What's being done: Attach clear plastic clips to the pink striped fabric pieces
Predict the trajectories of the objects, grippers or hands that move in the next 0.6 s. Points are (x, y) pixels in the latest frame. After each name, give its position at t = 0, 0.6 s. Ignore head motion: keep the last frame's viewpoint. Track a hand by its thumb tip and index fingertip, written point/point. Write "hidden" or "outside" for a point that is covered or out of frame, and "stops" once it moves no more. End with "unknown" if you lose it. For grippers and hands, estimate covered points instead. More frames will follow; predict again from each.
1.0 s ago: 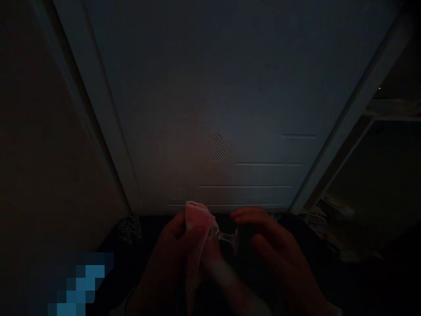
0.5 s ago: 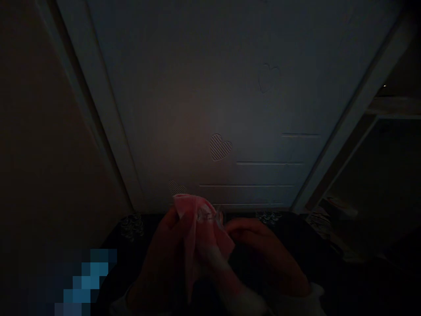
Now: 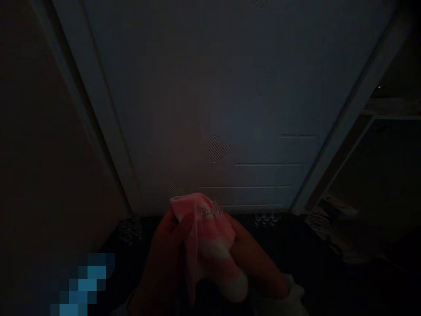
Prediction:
left hand: (195, 208)/(194, 205) (195, 206)/(187, 209)
right hand: (203, 236)/(198, 221) (198, 234)/(198, 201)

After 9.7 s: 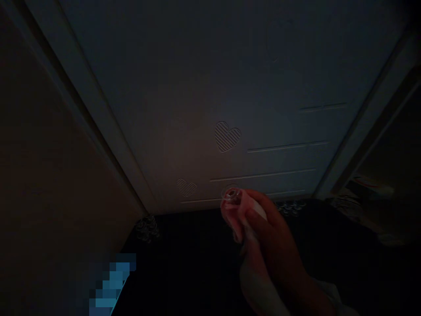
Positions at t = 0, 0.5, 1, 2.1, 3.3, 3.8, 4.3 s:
pink and white striped cloth: (246, 230) (247, 231) (243, 245) hidden (247, 255) (237, 264) (241, 256)
small clear stemmed glass: (233, 197) (233, 197) (221, 220) (244, 241) (227, 247) (222, 258) (226, 249)
right hand: (241, 207)/(237, 198) (240, 208)/(236, 197) (230, 220)/(225, 222) unknown

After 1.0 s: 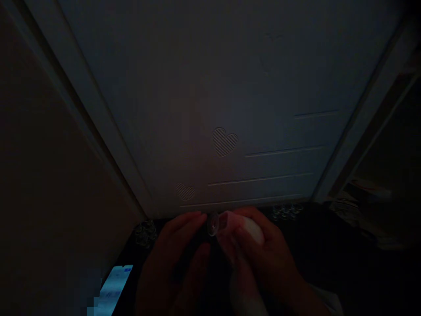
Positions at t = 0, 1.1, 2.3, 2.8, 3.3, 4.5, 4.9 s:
pink and white striped cloth: (239, 249) hidden (243, 259) (233, 268) (237, 260) (244, 270) (243, 264)
small clear stemmed glass: (218, 225) (239, 246) (223, 252) (220, 263) (223, 253) (229, 264) (230, 264)
left hand: (201, 247)/(206, 226) (227, 267)/(223, 253) (201, 242)/(207, 246) (195, 236)/(196, 264) (209, 241)/(211, 249) (210, 235)/(215, 261) (211, 234)/(215, 262)

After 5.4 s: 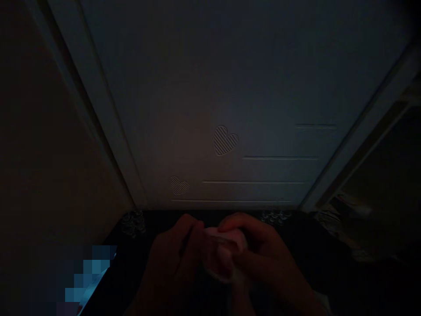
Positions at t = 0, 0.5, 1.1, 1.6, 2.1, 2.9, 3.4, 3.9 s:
pink and white striped cloth: (227, 259) (223, 245) (213, 249) (219, 237) (220, 245) (221, 255) (214, 256) (210, 257)
small clear stemmed glass: (212, 257) (205, 247) (196, 236) (192, 254) (195, 259) hidden hidden (195, 253)
right hand: (222, 250)/(216, 237) (220, 215)/(207, 217) (216, 223)/(197, 216) (226, 206)/(212, 213) (218, 216)/(208, 229) (211, 271)/(204, 226) unknown

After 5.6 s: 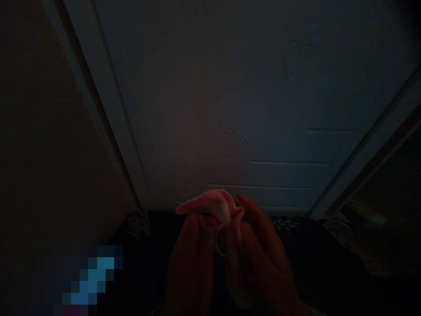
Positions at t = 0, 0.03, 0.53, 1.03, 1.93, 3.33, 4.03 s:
pink and white striped cloth: (225, 225) (224, 222) (225, 238) (230, 241) (228, 261) (231, 260) (232, 261)
small clear stemmed glass: (216, 237) (212, 234) (201, 225) (213, 236) (204, 248) (207, 249) (206, 245)
left hand: (209, 218)/(213, 220) (209, 218)/(213, 220) (203, 217)/(202, 224) (210, 220)/(197, 240) (213, 242)/(206, 249) (217, 253)/(213, 246) (214, 249)/(207, 248)
right hand: (232, 225)/(226, 201) (230, 226)/(226, 199) (228, 206)/(211, 209) (254, 203)/(234, 209) (217, 261)/(211, 250) (216, 260)/(211, 257) (218, 259)/(208, 249)

